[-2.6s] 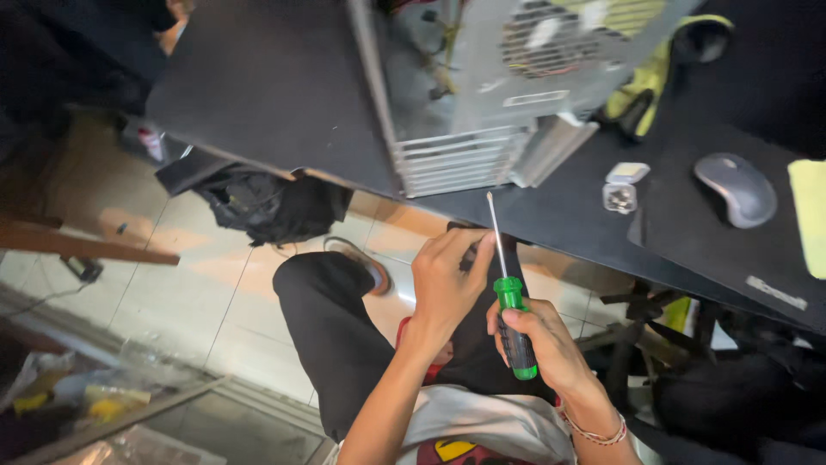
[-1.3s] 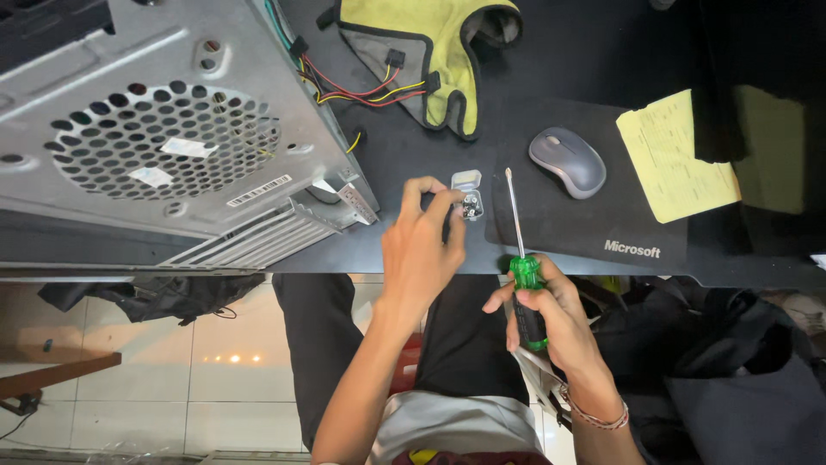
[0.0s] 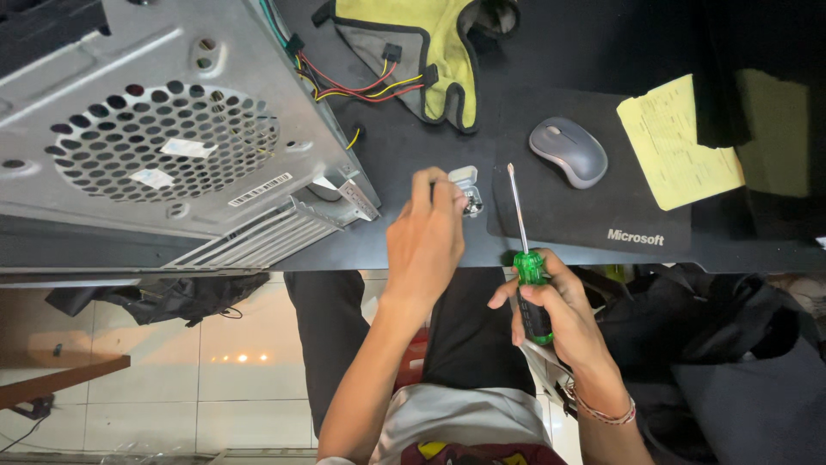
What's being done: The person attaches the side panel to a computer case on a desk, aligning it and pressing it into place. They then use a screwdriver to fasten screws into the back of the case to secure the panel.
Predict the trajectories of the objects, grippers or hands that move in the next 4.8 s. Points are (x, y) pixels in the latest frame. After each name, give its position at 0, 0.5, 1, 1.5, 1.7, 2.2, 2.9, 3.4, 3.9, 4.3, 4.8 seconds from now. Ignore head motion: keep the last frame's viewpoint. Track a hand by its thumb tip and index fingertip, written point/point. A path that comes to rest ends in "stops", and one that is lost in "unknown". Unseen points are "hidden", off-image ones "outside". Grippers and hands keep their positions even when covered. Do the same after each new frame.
green and black screwdriver: (529, 264) (520, 268) (496, 288) (473, 333) (462, 351) (470, 343) (540, 275) (535, 270) (541, 266) (535, 262) (535, 262)
small screw: hidden (451, 187) (447, 199) (416, 244) (402, 265) (401, 256) hidden hidden hidden hidden hidden
left hand: (461, 211)/(456, 210) (448, 190)/(450, 194) (444, 210)/(445, 191) (414, 259)/(417, 236) (399, 280)/(400, 260) (397, 272)/(389, 261) (461, 215)/(464, 199) (465, 211)/(472, 209) (462, 208)/(466, 200) (479, 218)/(471, 210) (475, 218)/(471, 213)
right hand: (525, 293)/(517, 276) (519, 298)/(509, 281) (497, 331)/(487, 309) (473, 380)/(473, 356) (463, 398)/(461, 370) (468, 390)/(470, 367) (531, 308)/(532, 298) (528, 304)/(531, 294) (534, 299)/(535, 290) (530, 296)/(530, 286) (529, 296)/(530, 284)

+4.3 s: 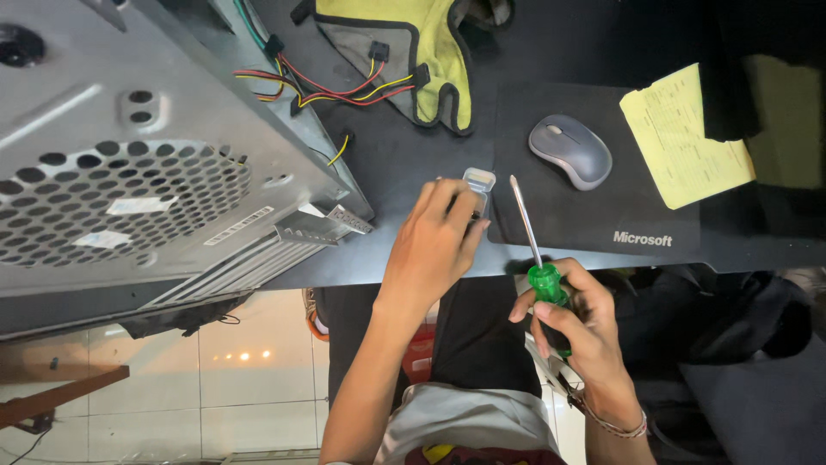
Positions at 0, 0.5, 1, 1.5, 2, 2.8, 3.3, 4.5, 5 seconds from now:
green and black screwdriver: (542, 274) (542, 273) (543, 275) (539, 288) (505, 324) outside outside outside outside
small screw: hidden hidden hidden hidden (431, 237) outside outside outside hidden
left hand: (481, 229)/(473, 221) (477, 229)/(473, 224) (486, 237)/(493, 231) (496, 231)/(498, 231) (433, 249)/(435, 247) outside outside outside unknown
right hand: (538, 310)/(537, 298) (538, 310)/(537, 296) (539, 313)/(538, 301) (534, 325)/(537, 315) (504, 366)/(504, 343) outside outside outside outside

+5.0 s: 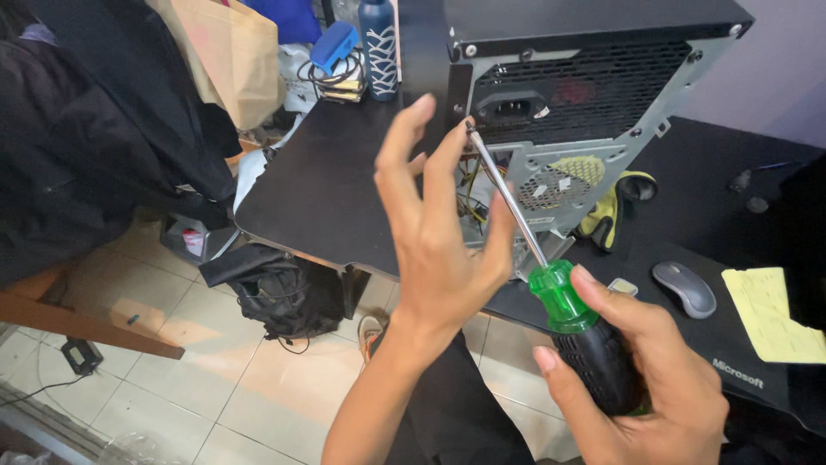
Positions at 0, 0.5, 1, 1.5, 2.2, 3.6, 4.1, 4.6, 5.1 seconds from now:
green and black screwdriver: (552, 282) (560, 284) (551, 287) (547, 279) (535, 274) (642, 259) (637, 276) (646, 276) (647, 273)
small screw: (470, 127) (475, 126) (466, 126) (470, 123) (465, 115) (508, 125) (516, 126) (522, 127) (544, 120)
left hand: (492, 191)/(466, 135) (507, 166)/(472, 140) (485, 149)/(464, 143) (483, 136)/(463, 156) (482, 141)/(443, 151) (471, 38)/outside outside/(553, 22) outside/(560, 24) outside/(562, 28)
right hand: (541, 352)/(573, 293) (561, 350)/(585, 289) (565, 357)/(570, 292) (563, 350)/(561, 283) (554, 356)/(546, 275) (644, 334)/(740, 302) (621, 360)/(714, 312) (617, 357)/(703, 320) (645, 325)/(726, 318)

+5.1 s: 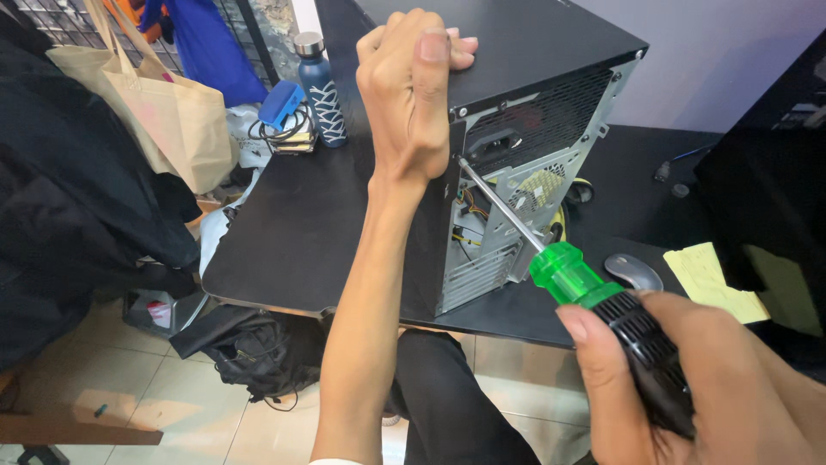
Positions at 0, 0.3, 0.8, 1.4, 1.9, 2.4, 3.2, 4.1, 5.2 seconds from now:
green and black screwdriver: (568, 274) (566, 274) (565, 277) (558, 290) (559, 288) (557, 295) (575, 286) stops
left hand: (427, 48)/(459, 87) (427, 49)/(463, 87) (515, 261)/(511, 220) (546, 307)/(600, 287) (601, 366)/(633, 332) (594, 380)/(602, 355) (590, 389)/(636, 335) (594, 341)/(628, 318) (600, 336)/(643, 318)
right hand: (573, 319)/(634, 300) (576, 317)/(602, 285) (646, 285)/(646, 223) (622, 415)/(613, 368) (556, 431)/(627, 365) (619, 404)/(624, 371) (591, 369)/(678, 358) (580, 391)/(691, 354) (588, 383)/(685, 345)

